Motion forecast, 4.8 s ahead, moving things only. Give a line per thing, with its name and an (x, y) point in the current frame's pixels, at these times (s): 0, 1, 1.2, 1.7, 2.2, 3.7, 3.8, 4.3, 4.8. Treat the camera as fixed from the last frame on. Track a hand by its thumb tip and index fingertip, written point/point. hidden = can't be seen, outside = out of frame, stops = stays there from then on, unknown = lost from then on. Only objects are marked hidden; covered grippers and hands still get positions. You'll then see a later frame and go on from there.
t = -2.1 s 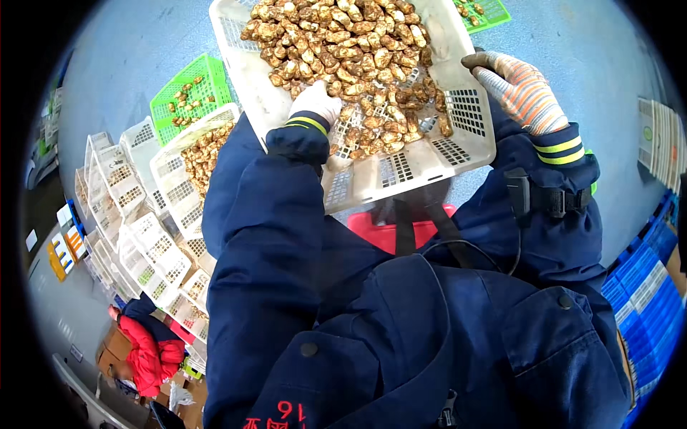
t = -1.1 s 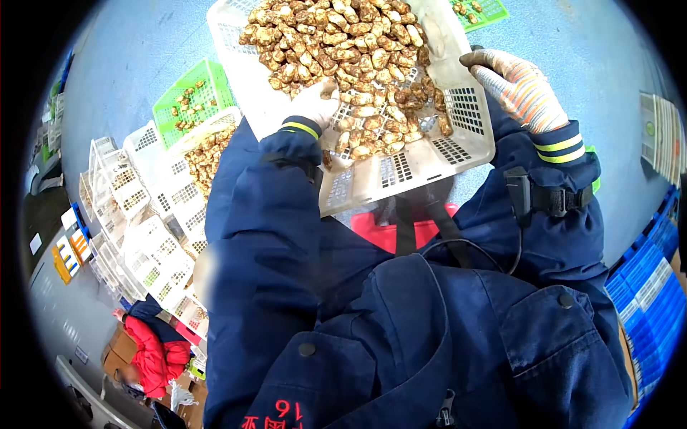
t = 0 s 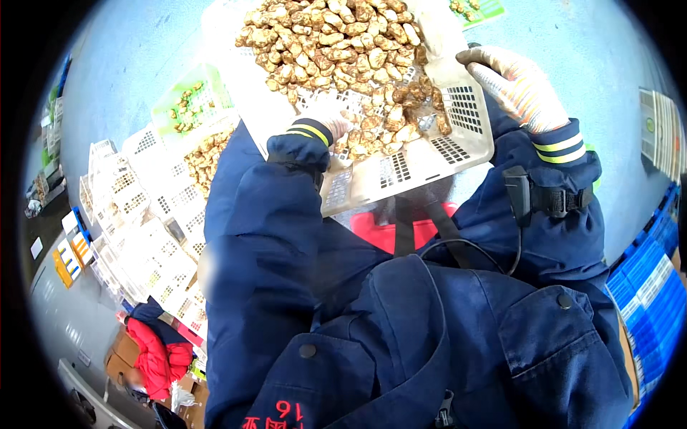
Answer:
white plastic basket of mushrooms: (348, 80) (352, 75) (350, 75) (351, 69) stops
handful of brown mushrooms: hidden hidden hidden (389, 108) (398, 122) (414, 128) (437, 95) (507, 1) (467, 5)
left hand: (350, 112)/(345, 95) (368, 121)/(373, 105) (373, 119)/(374, 103) (363, 59)/(420, 69) (398, 93)/(410, 84) (430, 120)/(430, 104) (445, 137)/(452, 118) (303, 88)/(314, 78) (283, 87)/(289, 76)
right hand: (477, 69)/(470, 61) (478, 72)/(470, 63) (477, 70)/(467, 59) (472, 71)/(462, 61) (443, 84)/(434, 65) (409, 88)/(382, 98) (420, 88)/(396, 97) outside outside

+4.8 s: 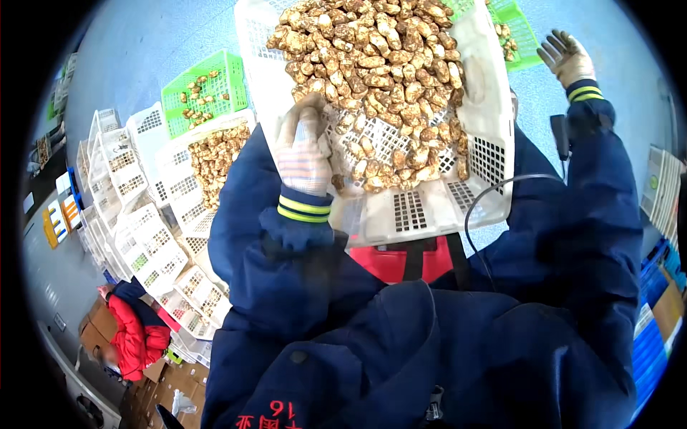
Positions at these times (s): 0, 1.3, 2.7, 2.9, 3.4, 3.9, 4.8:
small brown mushroom: hidden hidden (380, 109) (376, 109) (364, 116) (371, 119) (388, 128)
left hand: (311, 110)/(318, 97) (377, 117)/(372, 93) (364, 103)/(380, 91) (367, 95)/(378, 85) (363, 115)/(363, 106) (384, 150)/(387, 137) (395, 129)/(395, 98)
right hand: (566, 35)/(554, 32) (492, 153)/(482, 133) (484, 144)/(477, 127) (485, 146)/(478, 128) (486, 144)/(476, 127) (487, 144)/(479, 128) (476, 145)/(468, 129)

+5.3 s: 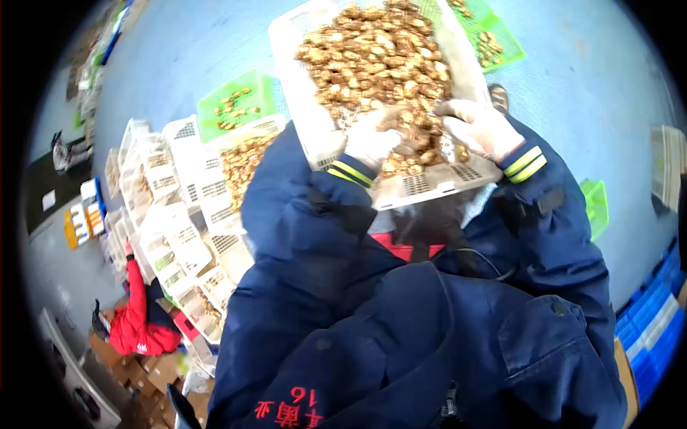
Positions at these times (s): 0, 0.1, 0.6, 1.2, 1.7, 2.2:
small brown mushroom: (401, 128) (403, 131) (414, 146) (542, 182) (597, 207) hidden
left hand: (402, 134)/(405, 109) (405, 146)/(407, 120) (407, 153)/(413, 135) (405, 154)/(407, 132) (411, 169)/(412, 162) (348, 122)/(348, 115)
right hand: (446, 122)/(441, 112) (437, 132)/(429, 118) (419, 147)/(415, 130) (419, 149)/(417, 138) (603, 208)/(604, 201) (627, 192)/(625, 175)

